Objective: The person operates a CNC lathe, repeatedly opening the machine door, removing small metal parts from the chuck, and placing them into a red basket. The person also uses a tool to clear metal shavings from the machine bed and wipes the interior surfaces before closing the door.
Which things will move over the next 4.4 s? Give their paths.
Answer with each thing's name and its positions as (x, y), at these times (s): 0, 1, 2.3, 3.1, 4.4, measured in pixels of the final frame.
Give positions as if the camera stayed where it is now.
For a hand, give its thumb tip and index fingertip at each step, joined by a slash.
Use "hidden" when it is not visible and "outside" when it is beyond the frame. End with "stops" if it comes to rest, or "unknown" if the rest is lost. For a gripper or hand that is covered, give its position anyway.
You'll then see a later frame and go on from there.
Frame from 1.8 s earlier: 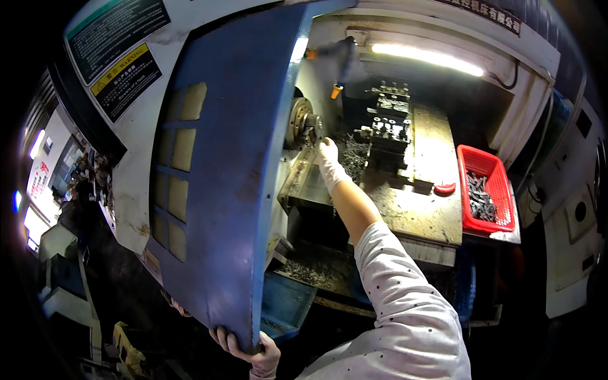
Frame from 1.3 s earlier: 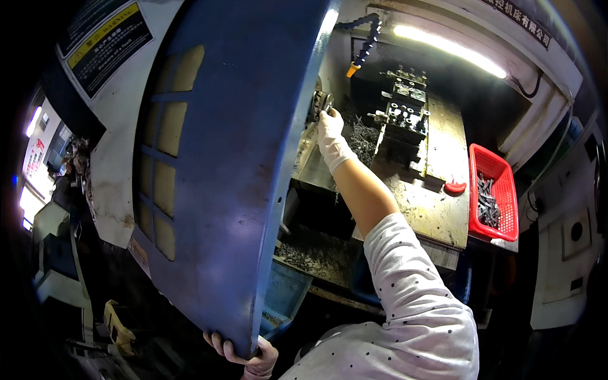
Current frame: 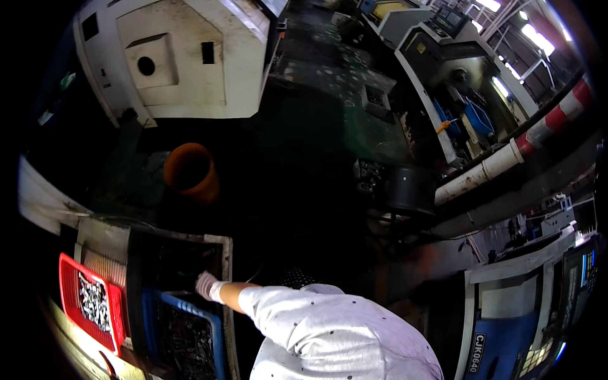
right hand: (201, 282)/(197, 275) (187, 291)/(181, 275) unknown

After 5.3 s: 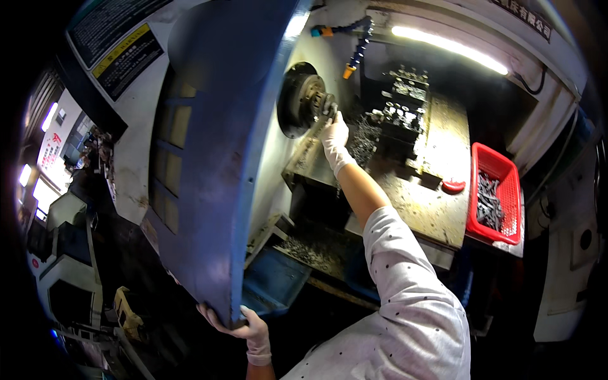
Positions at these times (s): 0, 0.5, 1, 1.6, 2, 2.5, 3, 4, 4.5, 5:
left hand: (237, 311)/(206, 310) (251, 316)/(218, 311) (124, 225)/(104, 210) (107, 173)/(104, 151) (138, 166)/(111, 151) outside (219, 344)/(216, 339) (187, 342)/(192, 343) (122, 208)/(122, 208) (114, 139)/(107, 135)
right hand: (331, 118)/(335, 116) (325, 122)/(335, 107) (354, 118)/(361, 109) (362, 119)/(366, 111) (330, 121)/(332, 114) (331, 313)/(324, 304) (262, 267)/(266, 257) (196, 219)/(198, 222) (144, 174)/(146, 174) (135, 114)/(135, 115)

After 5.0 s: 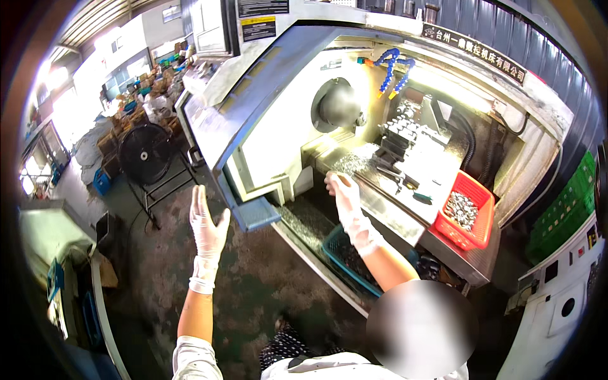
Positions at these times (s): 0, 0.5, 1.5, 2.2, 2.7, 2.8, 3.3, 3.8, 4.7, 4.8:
green and black pneumatic wrench with hose: hidden hidden (442, 279) (418, 251) (357, 136) (359, 138) (405, 188) (434, 285) hidden hidden
small metal fitting blank: hidden hidden hidden hidden hidden hidden hidden hidden (340, 215) (313, 164)
left hand: (225, 212)/(202, 188) (217, 187)/(207, 171) (205, 171)/(192, 157) (209, 172)/(195, 156) (219, 180)/(210, 161) (221, 181)/(212, 161) (214, 176)/(203, 159) (200, 168)/(187, 154) (205, 174)/(188, 160) (207, 177)/(190, 161)
right hand: (332, 179)/(328, 178) (369, 128)/(366, 132) (471, 254)/(481, 252) (420, 248)/(406, 238) (359, 127)/(346, 133) (362, 128)/(348, 134) (399, 183)/(394, 183) (410, 291)/(420, 289) (347, 238)/(343, 234) (325, 194)/(317, 190)

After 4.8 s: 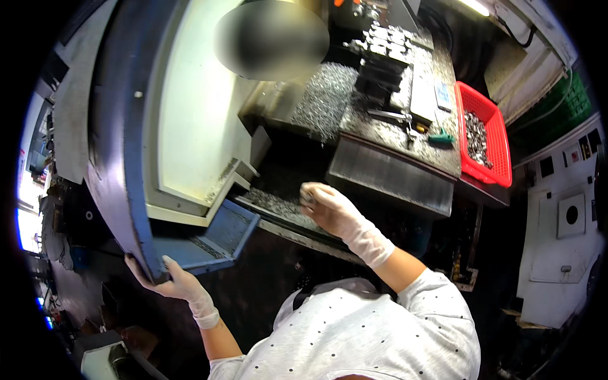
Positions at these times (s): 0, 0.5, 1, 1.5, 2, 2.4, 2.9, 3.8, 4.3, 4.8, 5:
small metal fitting blank: (309, 198) (319, 35) (308, 33) (316, 33) (324, 33) (302, 26) hidden hidden hidden hidden hidden
left hand: (159, 259)/(128, 263) (169, 265)/(143, 267) (131, 278)/(105, 263) (57, 133)/(56, 112) (58, 118)/(52, 100) (179, 289)/(162, 284) outside outside stops
right hand: (321, 188)/(306, 183) (327, 35)/(325, 39) (310, 37)/(316, 38) (314, 40)/(323, 42) (322, 41)/(328, 42) (262, 265)/(258, 267) (201, 342)/(206, 344) outside outside unknown

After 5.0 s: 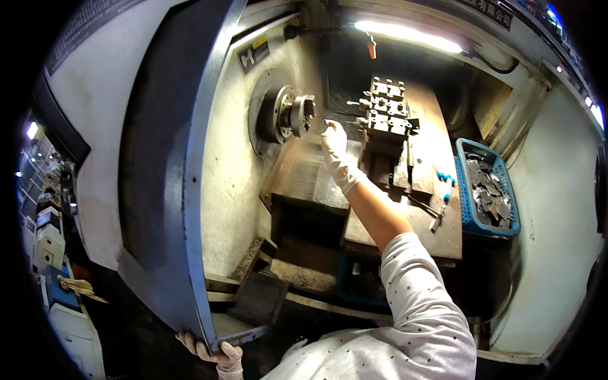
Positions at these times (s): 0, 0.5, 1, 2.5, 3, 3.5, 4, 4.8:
L-shaped hex key: (325, 125) (319, 116) (318, 120) (323, 126) (314, 131) (313, 133) (318, 133) (310, 139)
left hand: (222, 346)/(194, 339) (217, 353)/(189, 346) (218, 353)/(190, 348) (315, 221)/(299, 197) (303, 101)/(298, 93) (303, 98)/(299, 93) (306, 99)/(299, 89) (305, 105)/(302, 107)
right hand: (328, 128)/(325, 119) (322, 113)/(321, 114) (319, 110)/(320, 114) (306, 144)/(306, 146) (306, 147)/(312, 147) (303, 152)/(311, 147) (311, 146)/(319, 148) (294, 151)/(293, 160)

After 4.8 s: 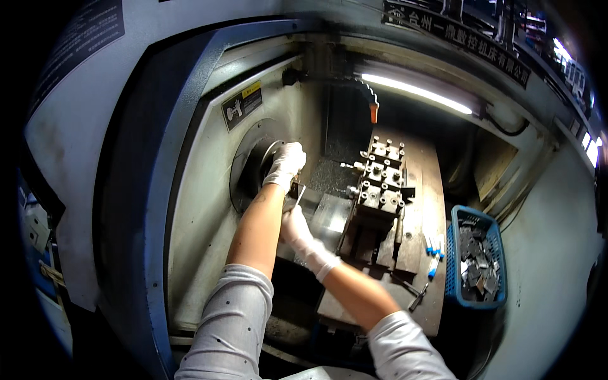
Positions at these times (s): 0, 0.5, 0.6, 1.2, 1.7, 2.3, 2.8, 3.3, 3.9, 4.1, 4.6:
L-shaped hex key: (300, 197) (306, 189) (307, 185) hidden hidden hidden hidden hidden hidden hidden hidden
small dark clamping bolt: hidden hidden hidden hidden (272, 281) (281, 286) (289, 288) (292, 296) (287, 362) (295, 362) (320, 357)
machined square metal plate: hidden hidden hidden hidden (305, 172) (303, 176) (312, 170) (485, 272) hidden hidden hidden
left hand: (300, 159)/(297, 160) (296, 159)/(292, 147) (296, 159)/(293, 149) (305, 152)/(300, 155) (276, 279)/(272, 271) (283, 286)/(283, 280) (291, 287)/(293, 281) (290, 297)/(294, 290) (289, 364)/(288, 357) (298, 364)/(297, 357) (315, 345)/(330, 353)
right hand: (282, 208)/(280, 217) (311, 191)/(304, 193) (313, 188)/(306, 190) (295, 204)/(293, 199) (323, 164)/(300, 167) (298, 184)/(304, 165) (317, 167)/(313, 165) (481, 275)/(493, 262) (362, 337)/(360, 328) (368, 333)/(372, 328) (345, 342)/(342, 338)

